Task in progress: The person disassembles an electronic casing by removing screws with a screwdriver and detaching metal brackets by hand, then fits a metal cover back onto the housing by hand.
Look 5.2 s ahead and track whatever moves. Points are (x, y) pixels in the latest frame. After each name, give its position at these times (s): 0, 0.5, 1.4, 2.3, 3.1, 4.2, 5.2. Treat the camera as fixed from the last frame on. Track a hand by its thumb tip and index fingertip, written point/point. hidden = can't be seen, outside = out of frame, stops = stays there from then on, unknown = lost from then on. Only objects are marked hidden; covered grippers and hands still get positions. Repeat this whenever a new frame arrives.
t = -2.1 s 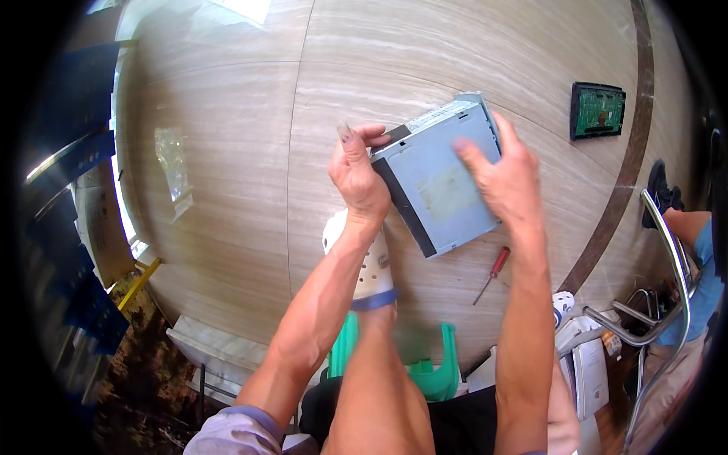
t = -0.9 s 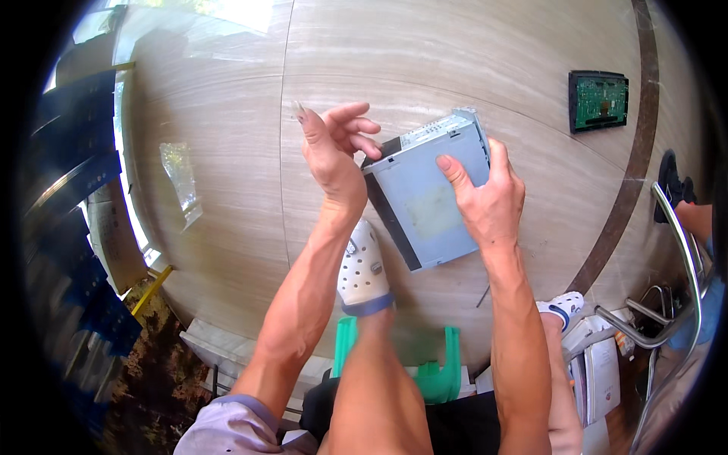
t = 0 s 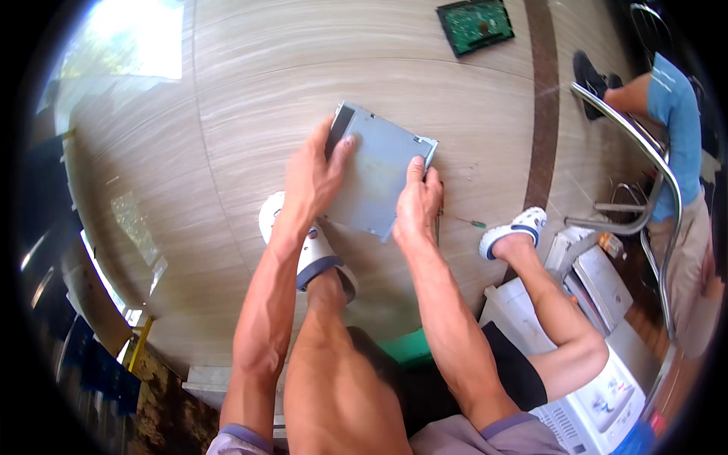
gray metal car stereo casing: (378, 171) (379, 159) (372, 153) stops
red-handled screwdriver: (439, 222) (439, 222) (507, 54) (324, 119) (310, 134) (380, 36) (334, 100)
left hand: (352, 137)/(337, 118) (368, 134)/(340, 99) (399, 193)/(409, 154) (411, 190)/(413, 150) (412, 190)/(412, 150) (405, 196)/(410, 158) (405, 195)/(411, 159)
right hand: (419, 157)/(408, 166) (421, 196)/(422, 195) (538, 113)/(532, 102) (385, 110)/(409, 109) (370, 133)/(383, 128) (435, 35)/(449, 53) outside

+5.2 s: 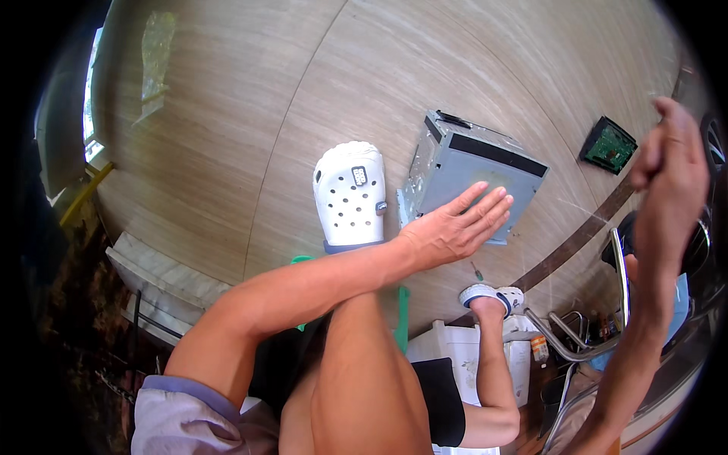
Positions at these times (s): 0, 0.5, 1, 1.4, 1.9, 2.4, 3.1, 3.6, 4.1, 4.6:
gray metal car stereo casing: (474, 176) (465, 177) (471, 176) (471, 176) (464, 180) (453, 169) (461, 176) (448, 158) (452, 163) (459, 174)
red-handled screwdriver: (526, 134) (486, 142) (521, 104) (566, 164) (527, 201) (485, 188) (501, 186) stops
left hand: (473, 232)/(503, 211) (476, 233)/(503, 211) (477, 235)/(505, 209) (461, 231)/(494, 210) (421, 221)/(472, 199) (447, 194)/(477, 156) (499, 141)/(470, 108) (424, 138)/(405, 90) (456, 101)/(437, 76) (493, 119)/(469, 108)
right hand: (667, 129)/(645, 118) (530, 167)/(525, 174) (568, 153)/(567, 178) (567, 196)/(552, 202) (515, 226)/(499, 220) (462, 212)/(455, 208) (488, 226)/(470, 210) (463, 184)/(467, 184) (466, 186)/(445, 184) (482, 212)/(466, 201)

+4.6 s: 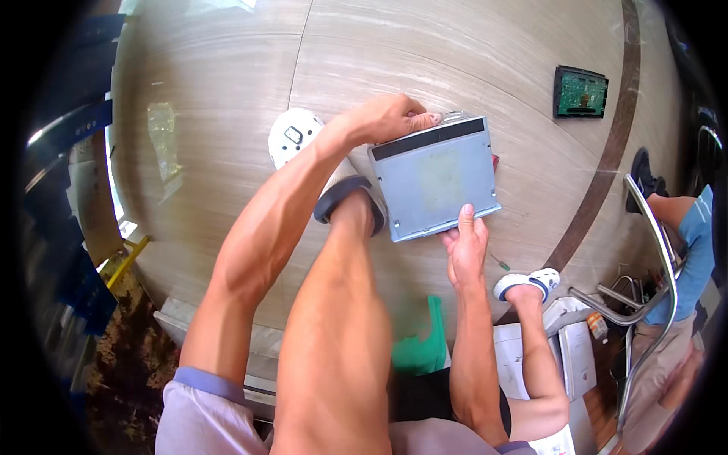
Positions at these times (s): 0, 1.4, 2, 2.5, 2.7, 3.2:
gray metal car stereo casing: (436, 177) (432, 179) (441, 180) (443, 191) (440, 190) (440, 179)
left hand: (441, 118)/(425, 117) (420, 181)/(385, 117) (428, 189)/(404, 127) (507, 164)/(499, 144) (503, 156)/(489, 145) (467, 116)/(452, 104)
right hand: (470, 205)/(457, 200) (457, 161)/(453, 146) (491, 177)/(462, 167) (407, 229)/(490, 204) (391, 233)/(487, 202) (435, 235)/(483, 164)

